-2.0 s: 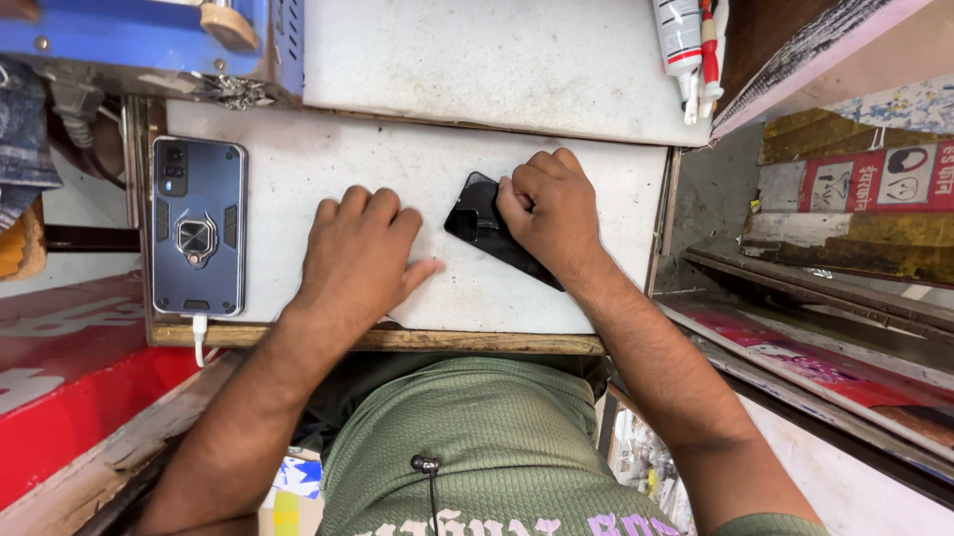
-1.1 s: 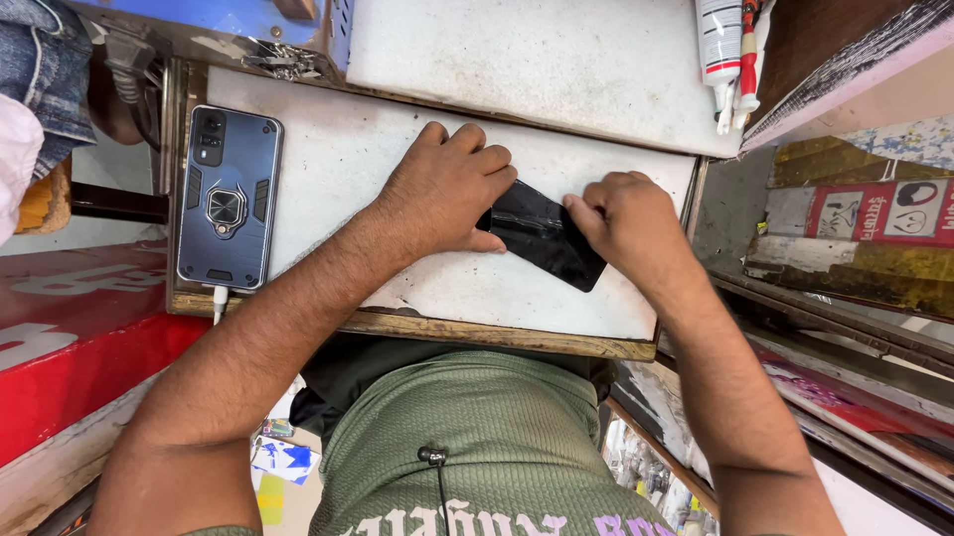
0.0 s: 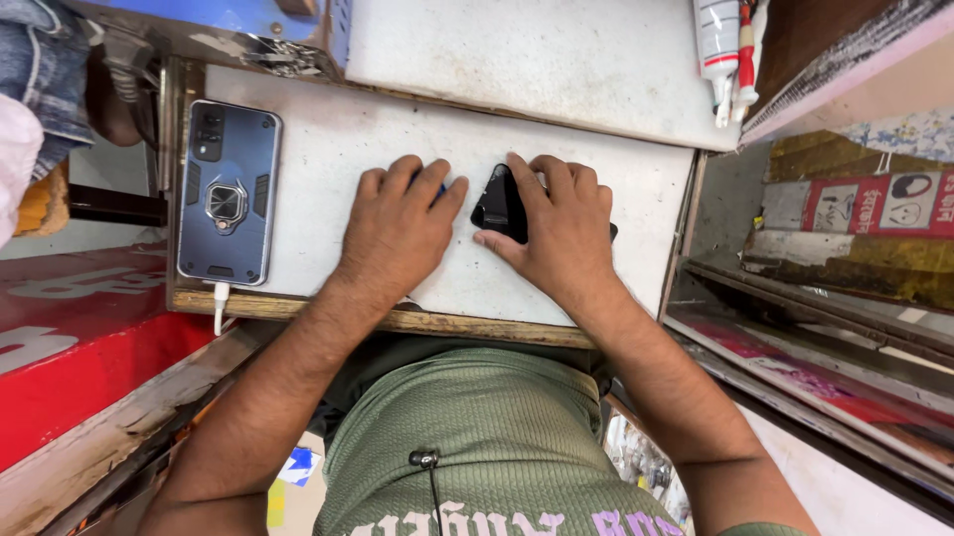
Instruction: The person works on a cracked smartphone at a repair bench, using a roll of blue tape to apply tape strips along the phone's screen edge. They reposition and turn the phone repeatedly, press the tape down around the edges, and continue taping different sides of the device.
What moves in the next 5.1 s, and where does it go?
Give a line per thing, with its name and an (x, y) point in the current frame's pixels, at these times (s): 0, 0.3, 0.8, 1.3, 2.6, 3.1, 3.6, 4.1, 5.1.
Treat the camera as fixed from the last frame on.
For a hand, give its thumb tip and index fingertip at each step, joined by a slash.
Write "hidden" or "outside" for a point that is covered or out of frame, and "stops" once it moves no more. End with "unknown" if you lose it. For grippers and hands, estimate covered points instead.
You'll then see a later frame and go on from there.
cracked black phone screen: (522, 213) (517, 207) (525, 207) (523, 205) (540, 216) (546, 248) (499, 254) (508, 272) (522, 301)
small blue spool with yellow label: (438, 192) (437, 204) (434, 222) (419, 272) (347, 251) stops
left hand: (447, 214)/(458, 179) (460, 216)/(466, 181) (452, 242)/(459, 205) (439, 291)/(445, 255) (493, 248)/(486, 157) (504, 251)/(503, 199) (499, 219)/(501, 199) (508, 230)/(512, 211) (527, 260)/(531, 241)
right hand: (479, 246)/(516, 160) (485, 237)/(520, 170) (482, 239)/(531, 177) (481, 236)/(531, 177) (627, 175)/(642, 164) (556, 217)/(561, 215) (561, 214)/(567, 249) (577, 215)/(631, 238) (597, 201)/(647, 230)

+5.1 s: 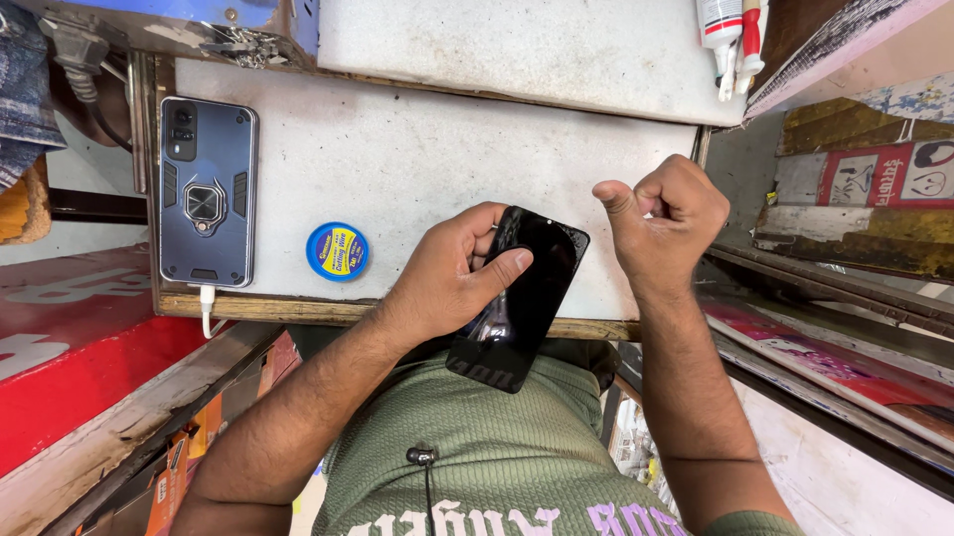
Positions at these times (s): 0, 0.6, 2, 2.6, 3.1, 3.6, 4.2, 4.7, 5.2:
cracked black phone screen: (519, 299) (524, 364) (466, 224) (466, 224) (466, 224) (466, 224) (466, 224) (466, 224) (477, 226)
small blue spool with yellow label: (337, 252) (337, 252) (337, 252) (456, 274) (445, 276) (444, 270) (459, 274) (428, 244) (453, 193)
left hand: (524, 256)/(529, 235) (572, 329)/(585, 295) (339, 251)/(306, 212) (451, 284)/(442, 270) (440, 288)/(416, 260) (433, 277)/(413, 250) (469, 286)/(458, 252) (425, 244)/(440, 220) (486, 210)/(486, 180)
right hand: (597, 192)/(651, 219) (629, 134)/(657, 183) (763, 203)/(834, 155) (615, 202)/(635, 162) (494, 291)/(484, 255) (505, 280)/(504, 278) (633, 253)/(616, 261) (556, 276)/(564, 259) (569, 202)/(566, 184)

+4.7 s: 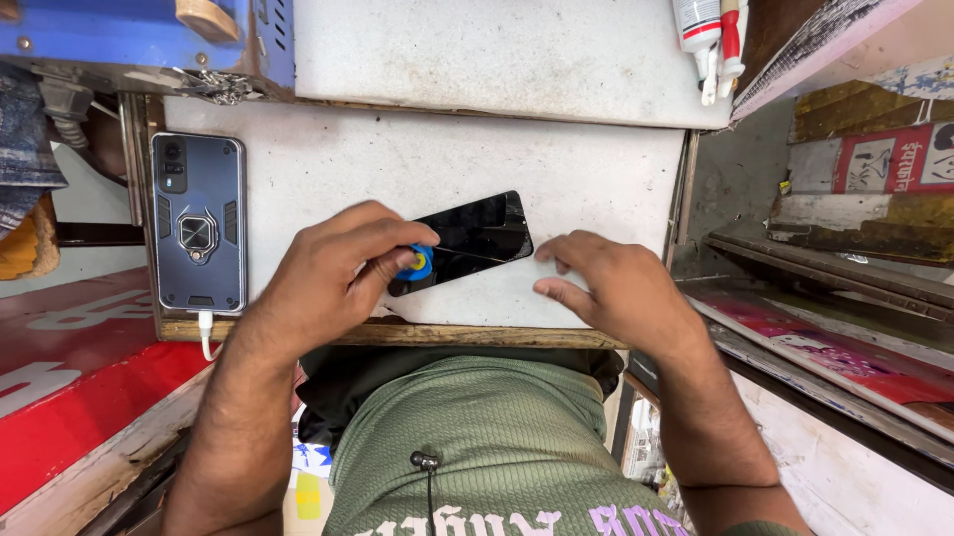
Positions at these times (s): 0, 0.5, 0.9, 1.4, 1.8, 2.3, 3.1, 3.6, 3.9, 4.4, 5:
small blue spool with yellow label: (413, 264) (440, 209) (450, 192) (447, 191) (448, 193) (442, 185) stops
left hand: (413, 262)/(427, 237) (475, 223)/(474, 193) (471, 214)/(487, 190) (464, 215)/(486, 190) (463, 207)/(483, 191) (455, 195)/(475, 187) (454, 194)/(473, 184) (457, 198)/(478, 186) stops
right hand: (550, 286)/(558, 268) (559, 211)/(556, 192) (520, 254)/(539, 192) (518, 254)/(539, 201) (520, 257)/(539, 205) (520, 259)/(540, 207) (519, 256)/(546, 212) (520, 254)/(550, 216) (519, 255)/(554, 220) (521, 269)/(553, 220) (519, 267)/(556, 225)

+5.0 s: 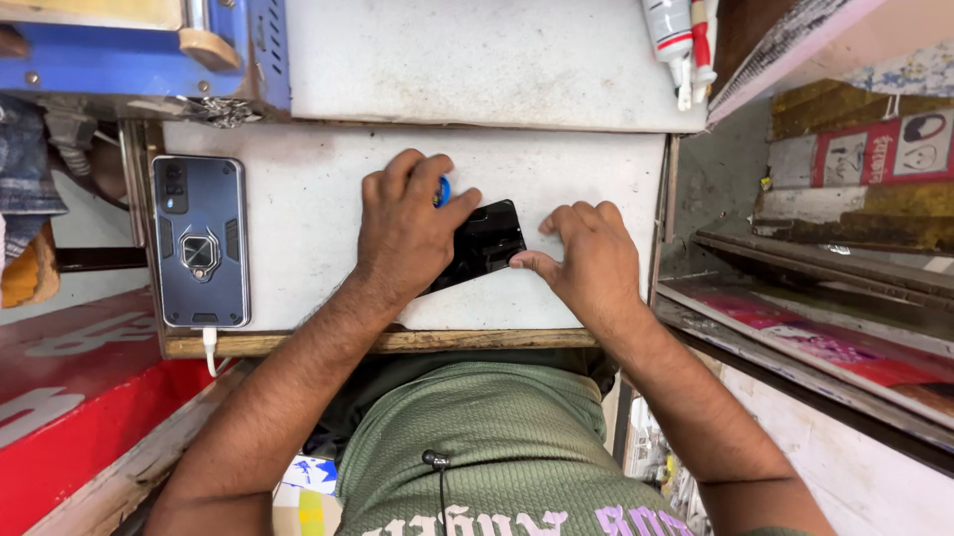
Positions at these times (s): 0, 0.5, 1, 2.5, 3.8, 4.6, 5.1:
cracked black phone screen: (464, 249) (451, 244) (451, 244) (445, 241) (441, 241) (434, 246) (436, 236)
small blue spool with yellow label: (441, 192) (417, 183) (432, 187) (413, 182) (410, 183) (328, 218) (358, 265)
left hand: (447, 210)/(469, 199) (431, 202)/(451, 189) (443, 206)/(461, 198) (428, 204)/(444, 200) (425, 202)/(438, 209) (348, 237)/(371, 230) (361, 271)/(368, 229)
right hand: (513, 271)/(548, 228) (509, 265)/(537, 216) (510, 265)/(547, 232) (504, 261)/(540, 231) (480, 276)/(495, 182) (475, 280)/(486, 189) (813, 204)/(807, 188)

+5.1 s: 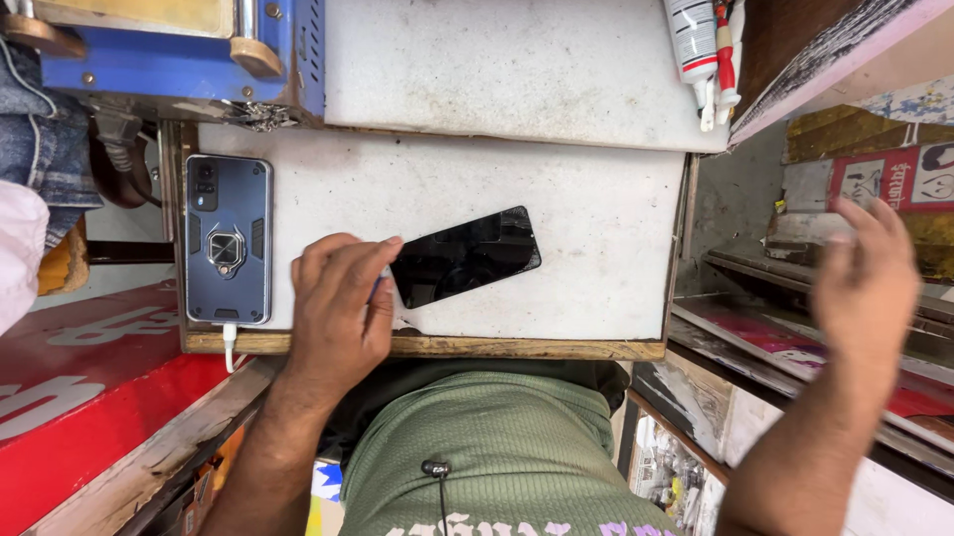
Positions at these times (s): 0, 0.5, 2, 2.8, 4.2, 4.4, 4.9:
small blue spool with yellow label: (385, 275) (420, 295) (482, 303) (468, 282) (459, 203) stops
left hand: (387, 281)/(397, 239) (437, 290)/(445, 255) (523, 351)/(512, 278) (456, 293)/(487, 259) (474, 234)/(492, 206) stops
right hand: (855, 233)/(848, 215) (924, 268)/(936, 258) (589, 303)/(571, 301) (598, 273)/(603, 283) (521, 270)/(536, 212) (523, 270)/(537, 210) (524, 272)/(544, 216)

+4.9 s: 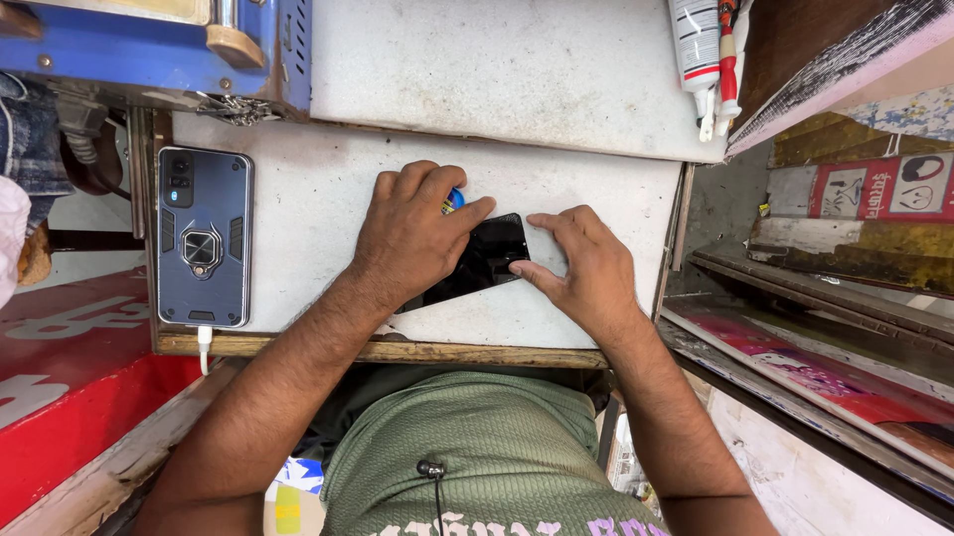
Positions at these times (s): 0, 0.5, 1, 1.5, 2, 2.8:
left hand: (469, 232)/(489, 206) (468, 225)/(484, 208) (462, 215)/(478, 202) (470, 220)/(482, 209) (456, 207)/(470, 198) (457, 209)/(472, 200)
right hand: (512, 275)/(535, 219) (512, 274)/(533, 224) (510, 273)/(533, 226) (510, 272)/(542, 239) (510, 272)/(532, 233) (511, 268)/(538, 242)

